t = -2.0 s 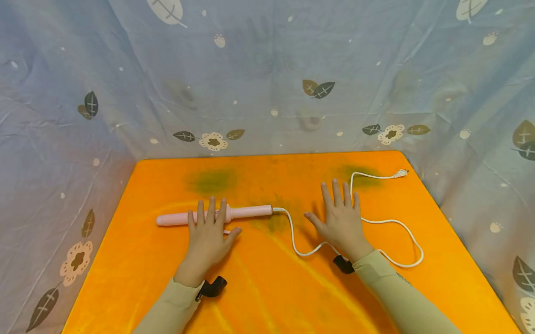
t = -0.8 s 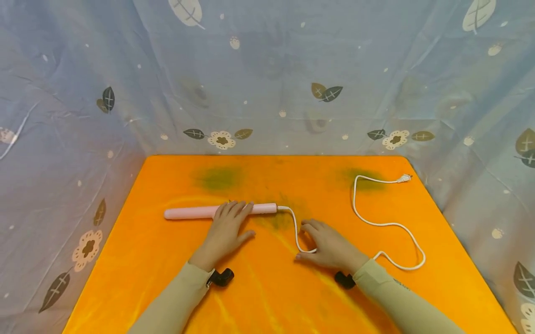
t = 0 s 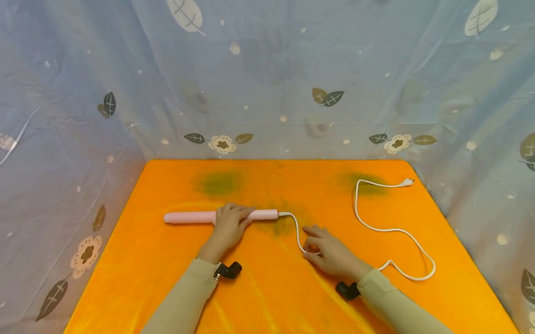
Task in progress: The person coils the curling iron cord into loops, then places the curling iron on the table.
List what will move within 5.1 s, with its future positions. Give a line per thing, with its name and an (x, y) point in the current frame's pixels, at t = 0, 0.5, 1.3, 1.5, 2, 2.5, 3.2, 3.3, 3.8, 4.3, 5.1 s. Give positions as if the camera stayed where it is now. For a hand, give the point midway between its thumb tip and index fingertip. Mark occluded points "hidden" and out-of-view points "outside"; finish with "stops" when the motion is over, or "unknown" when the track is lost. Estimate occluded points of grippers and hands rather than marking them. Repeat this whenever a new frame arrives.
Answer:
pink curling iron: (222, 216) (222, 216) (225, 217) (227, 216) (237, 224) (241, 228) (238, 222) (237, 221) (234, 215) (233, 219) (236, 227)
white power cord with plug: (395, 231) (391, 232) (395, 233) (391, 234) (380, 238) (374, 238) (361, 232) (361, 233) (361, 232) (356, 234) (343, 210)
left hand: (255, 214) (255, 214) (257, 213) (259, 212) (269, 223) (273, 230) (266, 221) (264, 219) (262, 212) (264, 217) (269, 229)
right hand: (307, 258) (308, 257) (308, 253) (303, 253) (286, 241) (291, 223) (293, 220) (291, 226) (293, 239) (289, 246) (289, 216)

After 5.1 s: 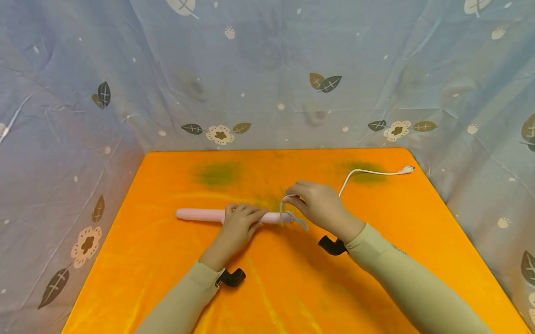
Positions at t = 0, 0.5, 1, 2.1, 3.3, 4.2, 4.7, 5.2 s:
pink curling iron: (234, 216) (237, 220) (236, 217) (225, 204) (233, 215) (233, 219) (235, 223) (234, 219)
white power cord with plug: (340, 195) (340, 191) (338, 195) (338, 207) (339, 195) (337, 191) (336, 195) (336, 203)
left hand: (267, 218) (267, 224) (265, 220) (253, 199) (267, 215) (267, 220) (266, 226) (264, 220)
right hand: (286, 202) (293, 190) (294, 194) (282, 222) (289, 213) (289, 208) (289, 205) (289, 215)

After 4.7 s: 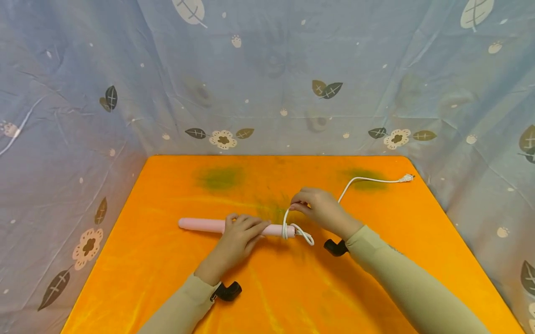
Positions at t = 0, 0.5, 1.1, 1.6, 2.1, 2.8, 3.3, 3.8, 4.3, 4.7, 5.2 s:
pink curling iron: (237, 227) (236, 223) (230, 214) (226, 212) (226, 214) (231, 223) (233, 225) (233, 224) (233, 229) (232, 228) (229, 223)
white power cord with plug: (339, 201) (337, 210) (338, 217) (336, 209) (338, 201) (333, 205) (353, 201) (354, 200) (355, 200) (348, 213) (338, 223)
left hand: (268, 232) (266, 225) (257, 212) (255, 208) (256, 210) (265, 225) (266, 227) (266, 226) (266, 232) (262, 231) (258, 225)
right hand: (291, 210) (291, 221) (282, 229) (285, 235) (289, 225) (279, 215) (286, 204) (290, 204) (291, 201) (286, 204) (286, 221)

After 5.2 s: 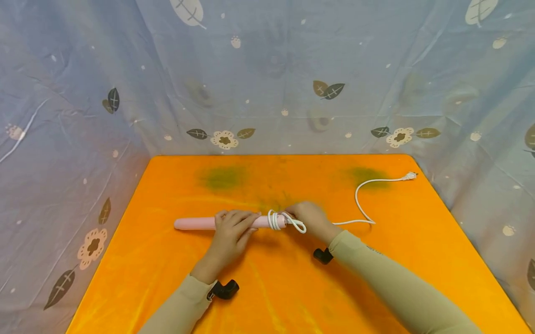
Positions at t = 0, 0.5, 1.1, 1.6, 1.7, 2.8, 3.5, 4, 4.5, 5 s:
white power cord with plug: (341, 223) (343, 226) (345, 212) (342, 207) (339, 211) (328, 230) (338, 220) (333, 211) (330, 210) (326, 217)
left hand: (260, 224) (259, 222) (263, 224) (263, 223) (262, 222) (257, 213) (259, 221) (267, 231) (266, 233) (262, 229)
right hand: (288, 221) (292, 223) (301, 203) (297, 199) (295, 205) (280, 244) (287, 228) (286, 213) (286, 204) (287, 216)

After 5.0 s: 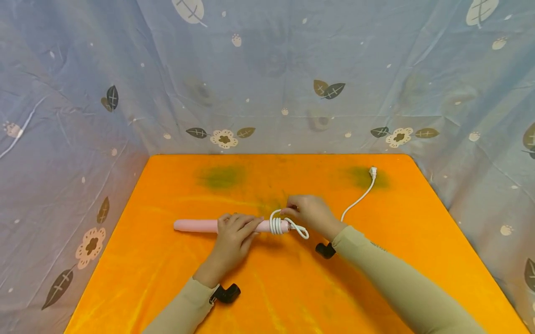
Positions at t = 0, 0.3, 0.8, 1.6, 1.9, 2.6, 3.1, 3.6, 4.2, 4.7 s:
pink curling iron: (232, 225) (231, 224) (230, 223) (222, 214) (222, 215) (228, 226) (230, 230) (233, 229) (232, 224) (230, 214)
white power cord with plug: (326, 217) (320, 221) (316, 224) (316, 232) (315, 226) (323, 210) (303, 210) (298, 216) (299, 221) (296, 204)
left hand: (262, 228) (263, 224) (261, 222) (251, 206) (252, 209) (263, 224) (264, 230) (266, 233) (262, 224) (257, 210)
right hand: (287, 215) (288, 218) (278, 229) (278, 239) (281, 236) (283, 223) (284, 199) (287, 192) (286, 206) (286, 209)

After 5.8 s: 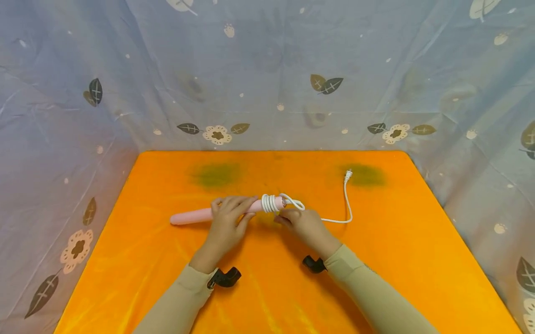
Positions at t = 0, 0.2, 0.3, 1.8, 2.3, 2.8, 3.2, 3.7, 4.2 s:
pink curling iron: (229, 211) (232, 212) (232, 211) (230, 208) (232, 210) (235, 219) (237, 223) stops
white power cord with plug: (297, 205) (297, 208) (296, 207) (297, 204) (299, 210) (303, 214) (298, 213) (295, 220) (292, 222)
left hand: (258, 208) (261, 210) (261, 211) (260, 204) (264, 208) (269, 218) (272, 223) stops
right hand: (281, 221) (285, 222) (285, 222) (284, 236) (281, 237) (288, 231) (287, 223) (289, 214) (287, 204)

